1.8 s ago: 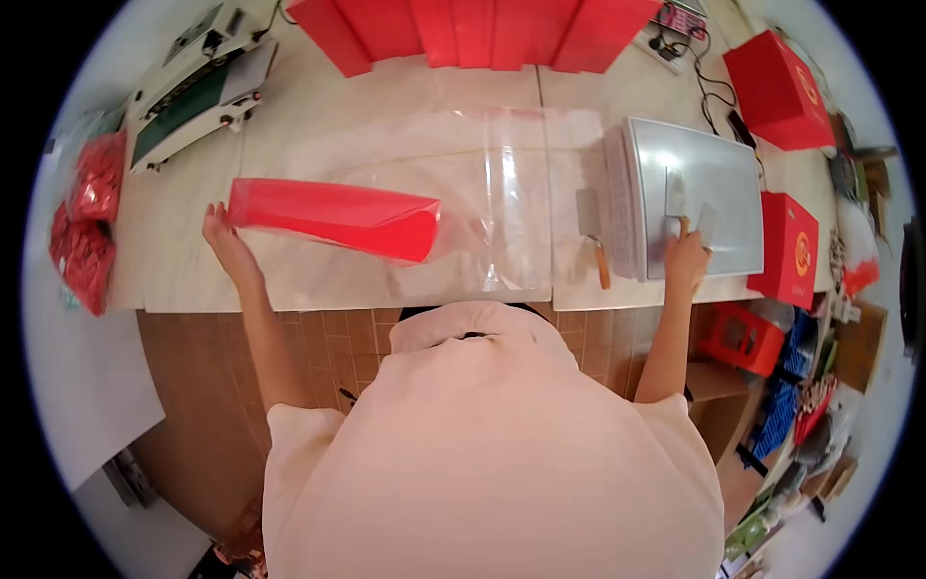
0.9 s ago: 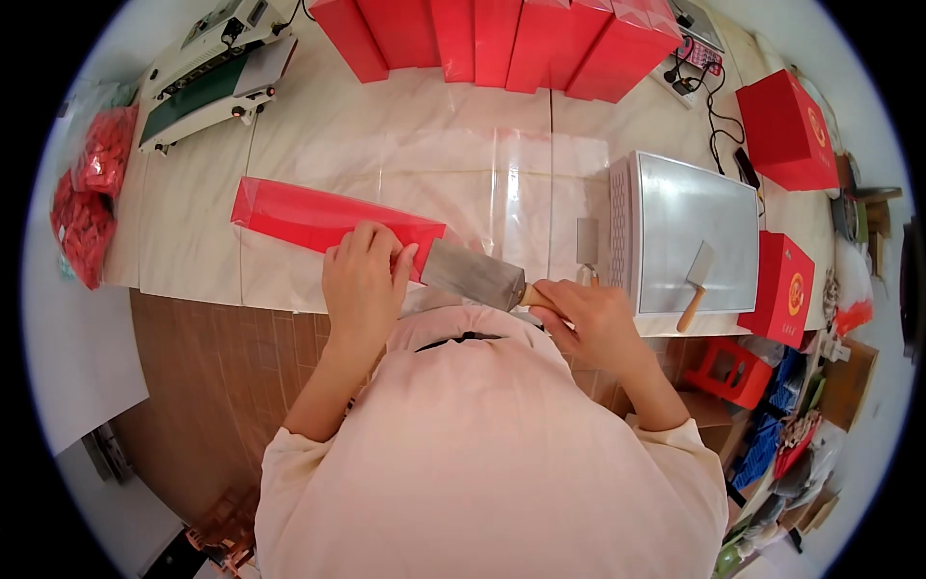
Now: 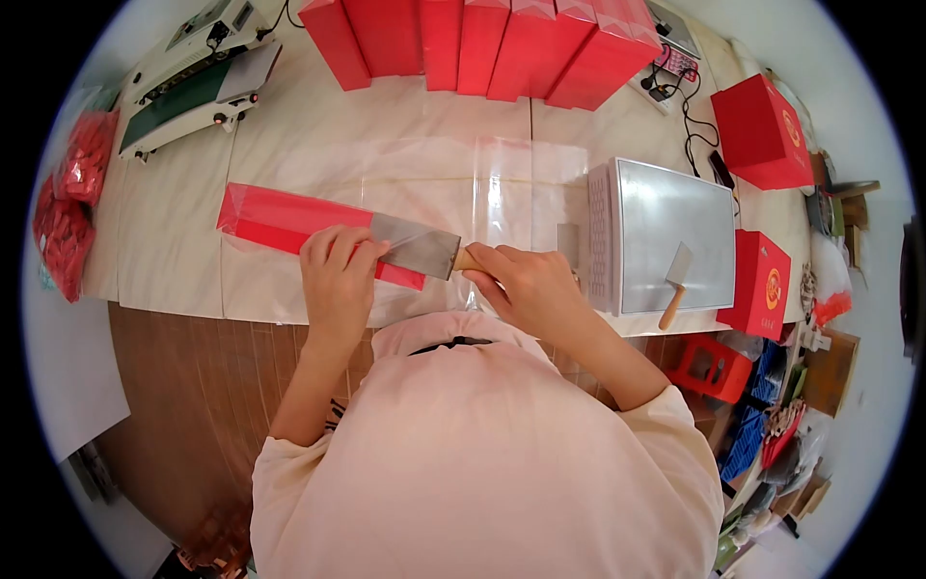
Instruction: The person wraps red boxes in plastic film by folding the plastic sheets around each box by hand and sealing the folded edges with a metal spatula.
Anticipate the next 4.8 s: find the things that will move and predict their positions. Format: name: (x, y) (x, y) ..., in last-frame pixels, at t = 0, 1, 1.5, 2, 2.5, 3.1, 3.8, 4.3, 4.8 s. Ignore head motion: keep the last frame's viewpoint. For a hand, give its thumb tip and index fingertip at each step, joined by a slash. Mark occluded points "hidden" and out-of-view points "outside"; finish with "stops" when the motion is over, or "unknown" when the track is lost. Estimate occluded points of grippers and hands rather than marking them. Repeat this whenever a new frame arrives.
red gift box wrapped in film: (321, 229) (284, 252) (289, 244) (267, 242) (278, 234) (301, 239) (319, 231) (301, 225) (278, 231)
wide metal spatula with wooden handle: (434, 252) (423, 268) (394, 287) (391, 288) (421, 319) (390, 290) (324, 321) (336, 238) (338, 278)
left hand: (372, 256)/(379, 246) (377, 297)/(371, 269) (376, 296)/(376, 275) (376, 269)/(367, 259) (389, 259)/(374, 250) (326, 184)/(327, 189) (180, 226)/(207, 197) (189, 223)/(230, 179) (193, 224)/(232, 183)
right hand: (472, 275)/(475, 259) (487, 279)/(491, 262) (458, 296)/(463, 277) (459, 300)/(460, 276) (501, 335)/(503, 317) (467, 305)/(469, 291) (413, 324)/(409, 303) (409, 253)/(414, 239) (414, 291)/(414, 274)

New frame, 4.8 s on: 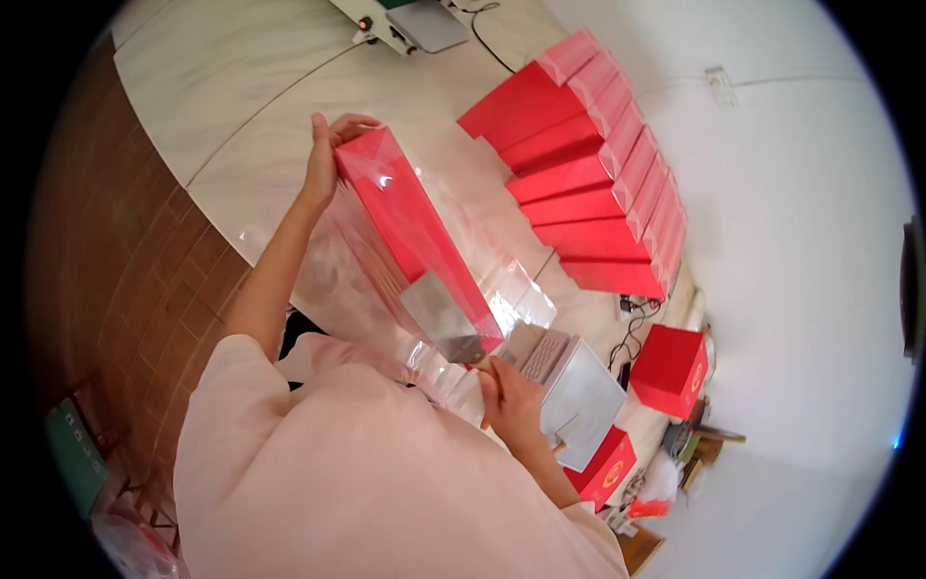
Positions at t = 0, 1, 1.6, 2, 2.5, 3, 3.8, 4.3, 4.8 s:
red gift box wrapped in film: (412, 234) (378, 232) (389, 242) (393, 229) (410, 254) (446, 284) (494, 300) (449, 223) (697, 218)
wide metal spatula with wooden handle: (450, 330) (385, 169) (361, 153) (423, 227) (416, 204) (544, 394) (566, 405) stops
left hand: (316, 112)/(378, 123) (331, 144)/(367, 149) (338, 146)/(363, 164) (334, 140)/(360, 133) (360, 145)/(364, 126) (415, 198)/(424, 157) (391, 312)/(387, 284) (367, 236)/(388, 245) (659, 170)/(654, 157)
right hand: (481, 373)/(488, 361) (400, 208)/(414, 204) (379, 179)/(394, 179) (440, 269)/(456, 267) (433, 229)/(449, 231) (553, 420)/(552, 429) (466, 348)/(526, 304) (491, 257)/(532, 204) (723, 285)/(716, 272)

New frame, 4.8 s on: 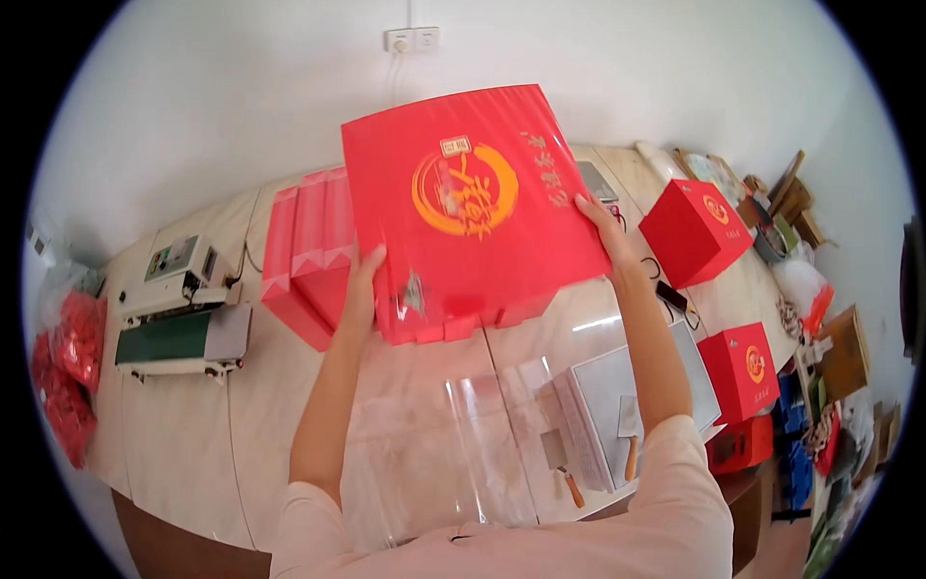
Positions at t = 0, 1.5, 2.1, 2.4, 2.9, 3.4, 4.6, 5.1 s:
red gift box wrapped in film: (470, 203) (500, 204) stops
red gift box with gold logo: (745, 369) (745, 369) (754, 367) (762, 376) (761, 463) (720, 506) (454, 493) (374, 487)
left hand: (376, 251)/(375, 234) (521, 530)/(530, 526) (723, 459)/(718, 458) (723, 424)/(710, 421) (735, 467)/(722, 449) (673, 532)/(659, 489) (418, 491)/(419, 479) (379, 505)/(365, 484)
right hand: (576, 199)/(565, 188) (716, 454)/(712, 458) (742, 395)/(730, 402) (752, 406)/(741, 409) (737, 519)/(724, 507) (760, 505)/(741, 491) (478, 502)/(495, 452) (398, 492)/(408, 454)

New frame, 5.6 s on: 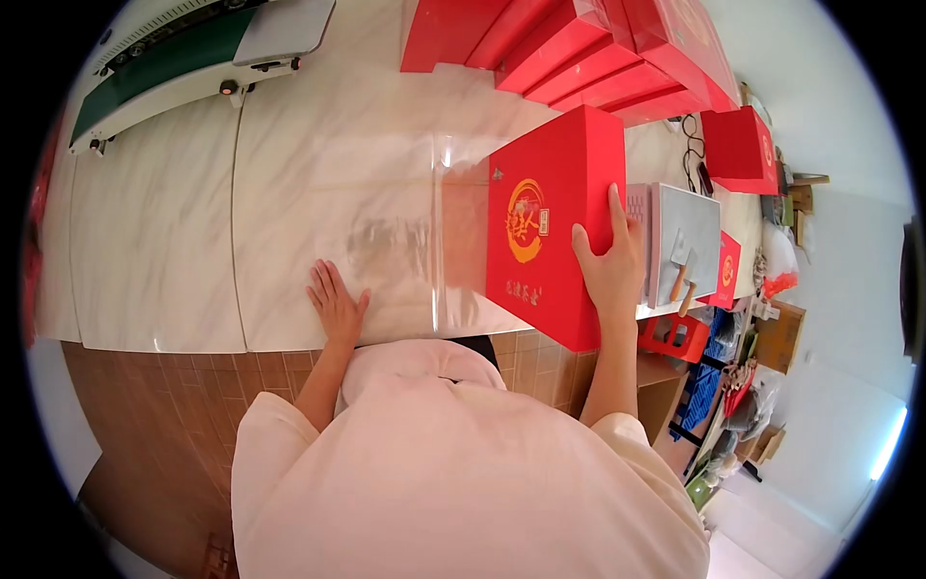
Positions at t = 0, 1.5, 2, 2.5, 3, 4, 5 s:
clear plastic film sleeve: (405, 239) (392, 244) (400, 252) (389, 250) (429, 250) (505, 232) (573, 241)
left hand: (367, 291)/(327, 263) (354, 314)/(361, 319) (368, 293)/(349, 315) (330, 286)/(334, 309) (335, 260)/(343, 259) (465, 97)/(451, 71) (610, 143)/(557, 88)
right hand: (578, 231)/(615, 185) (395, 313)/(392, 308) (374, 346)/(374, 335) (419, 303)/(430, 308) (460, 338)/(474, 344) (524, 362)/(536, 372) (594, 368)/(573, 387)

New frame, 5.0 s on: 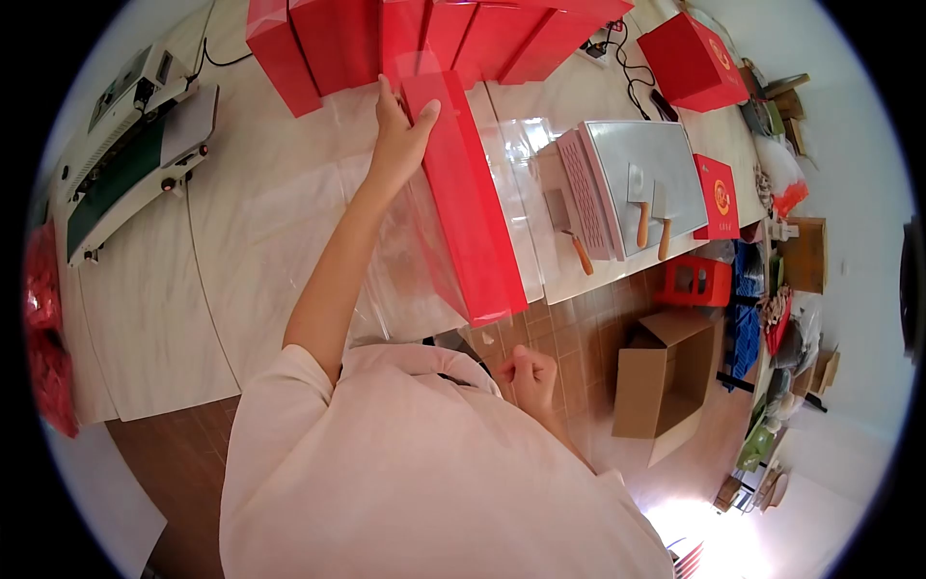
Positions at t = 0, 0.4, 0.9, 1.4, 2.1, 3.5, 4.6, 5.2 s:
red gift box with gold logo: (460, 200) (456, 200) (455, 193) (457, 193) (440, 254) (444, 387) (542, 391) (674, 450)
narrow metal spatula with orange handle: (566, 229) (566, 229) (566, 229) (566, 229) (566, 229) (566, 229) (453, 183) (499, 251)
clear plastic film sleeve: (427, 217) (431, 218) (426, 218) (408, 222) (414, 285) (455, 334) (576, 342) (638, 415)
stack of clear plastic sheets: (398, 239) (398, 239) (398, 239) (398, 239) (398, 239) (445, 232) (456, 232) (456, 232)
left hand: (439, 102)/(378, 77) (439, 97)/(379, 76) (439, 98)/(380, 76) (379, 148)/(371, 144) (326, 232)/(340, 231) (395, 226)/(382, 234) (417, 180)/(414, 174) (478, 259)/(490, 253)
right hand: (515, 346)/(501, 372) (499, 263)/(522, 229) (425, 207)/(475, 136) (432, 194)/(451, 123) (443, 293)/(442, 205) (469, 437)/(427, 387) (593, 439)/(623, 383) (690, 496)/(738, 478)

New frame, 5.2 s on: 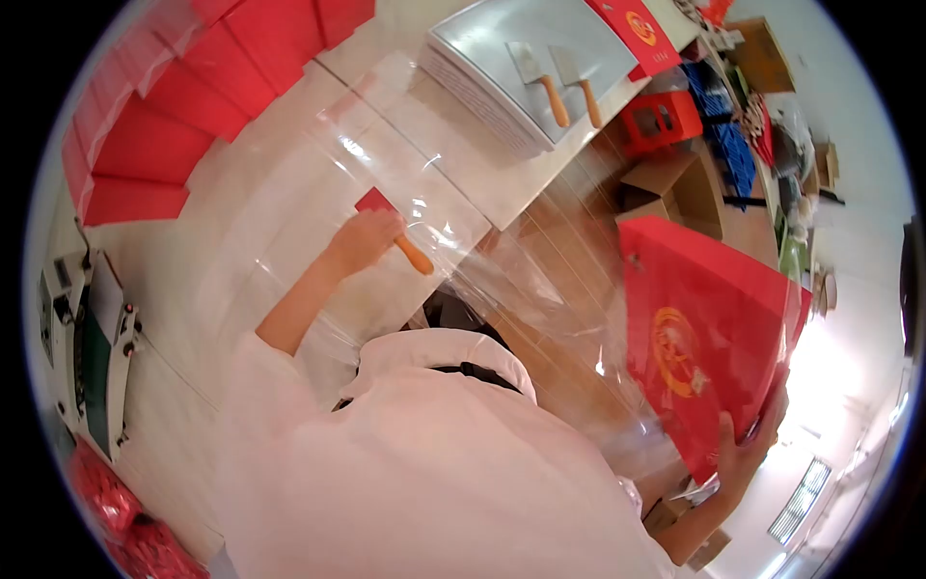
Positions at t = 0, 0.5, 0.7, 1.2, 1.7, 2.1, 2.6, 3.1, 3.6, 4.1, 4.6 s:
red gift box with gold logo: (702, 336) (669, 373) (658, 363) (656, 351) (650, 338) (646, 327) (644, 321) (670, 307) (556, 25) (243, 445) (285, 376)
narrow metal spatula with orange handle: (394, 232) (415, 203) (424, 191) (451, 148) (475, 142) (475, 142) (475, 142) (475, 142) (475, 142) hidden hidden
clear plastic film sleeve: (637, 333) (636, 369) (642, 369) (638, 360) (638, 350) (628, 340) (639, 333) (646, 334) (539, 204) (255, 468) (285, 402)
stack of clear plastic sheets: (362, 217) (362, 217) (362, 217) (362, 217) (374, 203) (367, 203) (387, 199) (359, 209) (227, 305) stops
left hand: (391, 240)/(398, 229) (407, 218)/(418, 202) (419, 203)/(429, 184) (442, 163)/(449, 151) (431, 175)/(431, 147) (446, 212)/(445, 176) (480, 196)/(477, 160) (420, 247)/(427, 224) (360, 317)/(350, 294) (227, 411)/(235, 371) (284, 393)/(287, 386)
right hand: (726, 412)/(779, 377) (688, 436)/(738, 396) (682, 429)/(732, 386) (674, 417)/(720, 371) (673, 414)/(720, 367) (669, 403)/(716, 349) (669, 392)/(710, 337) (707, 402)/(763, 331) unknown

